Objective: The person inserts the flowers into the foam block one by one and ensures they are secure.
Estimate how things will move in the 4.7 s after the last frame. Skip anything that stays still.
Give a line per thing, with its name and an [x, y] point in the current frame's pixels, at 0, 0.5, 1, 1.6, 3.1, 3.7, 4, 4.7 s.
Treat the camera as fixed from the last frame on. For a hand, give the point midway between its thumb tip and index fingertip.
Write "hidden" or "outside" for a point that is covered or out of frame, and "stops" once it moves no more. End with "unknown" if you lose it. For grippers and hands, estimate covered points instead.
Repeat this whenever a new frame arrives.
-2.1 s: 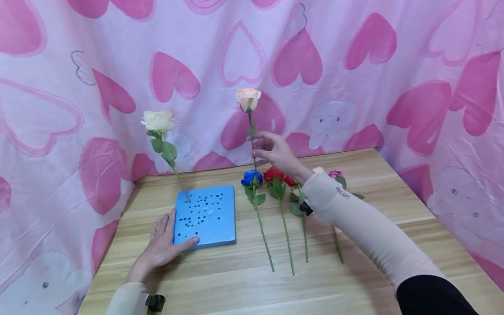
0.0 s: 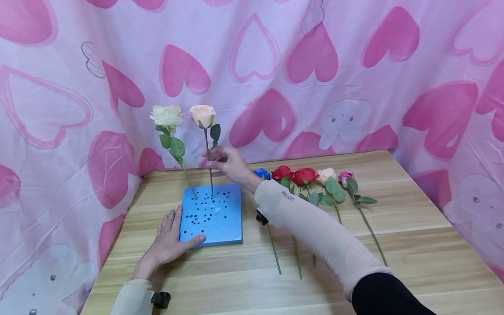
right hand: [204, 160] [201, 159] [200, 162] [199, 165] [234, 148] [273, 140] [294, 138] [344, 138]

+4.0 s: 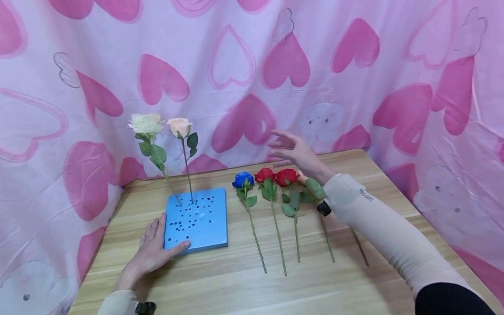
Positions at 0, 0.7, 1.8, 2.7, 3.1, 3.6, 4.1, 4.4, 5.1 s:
magenta rose: [353, 231] [353, 231] [353, 231] [353, 231] [353, 231] [353, 231] [353, 231] [348, 214] [350, 211]
right hand: [272, 140] [318, 138] [337, 143] [347, 161] [348, 174] [347, 191] [344, 204] [343, 209] [342, 210]

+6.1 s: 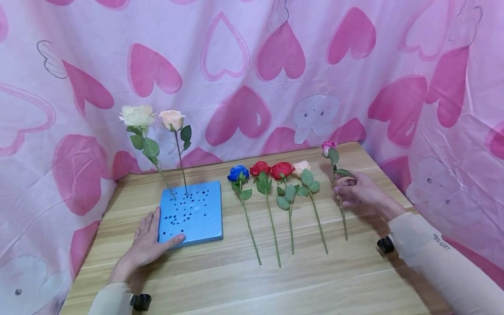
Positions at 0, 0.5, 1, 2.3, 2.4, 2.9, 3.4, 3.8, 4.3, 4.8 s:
magenta rose: [336, 182] [332, 167] [317, 147] [255, 133] [249, 133] [226, 133] [213, 134] [206, 138] [202, 140] [199, 144]
right hand: [338, 185] [334, 172] [318, 156] [254, 144] [248, 143] [225, 144] [212, 146] [204, 147] [200, 150] [197, 156]

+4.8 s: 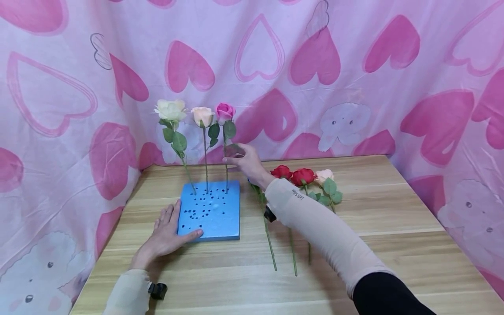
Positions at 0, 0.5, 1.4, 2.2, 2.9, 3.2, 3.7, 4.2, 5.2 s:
right hand: [222, 154] [220, 158] [227, 156] [259, 146] [299, 137] [315, 128] [341, 124] [349, 146] [344, 196]

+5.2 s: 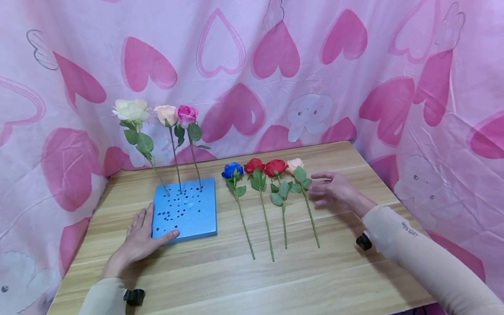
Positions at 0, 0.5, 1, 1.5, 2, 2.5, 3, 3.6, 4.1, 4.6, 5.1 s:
large peach rose with green stem: [306, 199] [306, 199] [306, 198] [308, 199] [310, 197] [310, 192] [310, 189] [308, 172] [299, 148] [279, 136] [253, 133]
right hand: [313, 183] [310, 194] [309, 200] [307, 200] [309, 199] [310, 199] [311, 198] [309, 181] [301, 160] [279, 152] [254, 149]

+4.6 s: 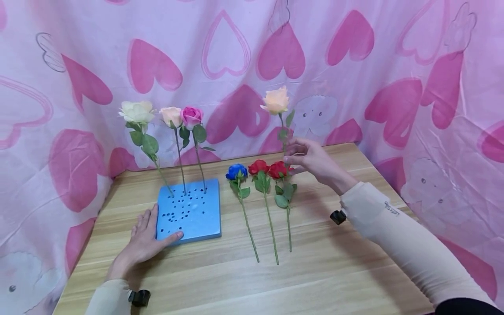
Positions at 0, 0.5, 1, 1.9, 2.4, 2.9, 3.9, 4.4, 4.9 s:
large peach rose with green stem: [284, 138] [259, 135] [234, 139] [193, 147] [178, 151] [167, 157] [160, 160] [159, 164] [159, 164]
right hand: [284, 154] [259, 151] [233, 154] [193, 166] [177, 169] [166, 171] [162, 173] [161, 180] [166, 183]

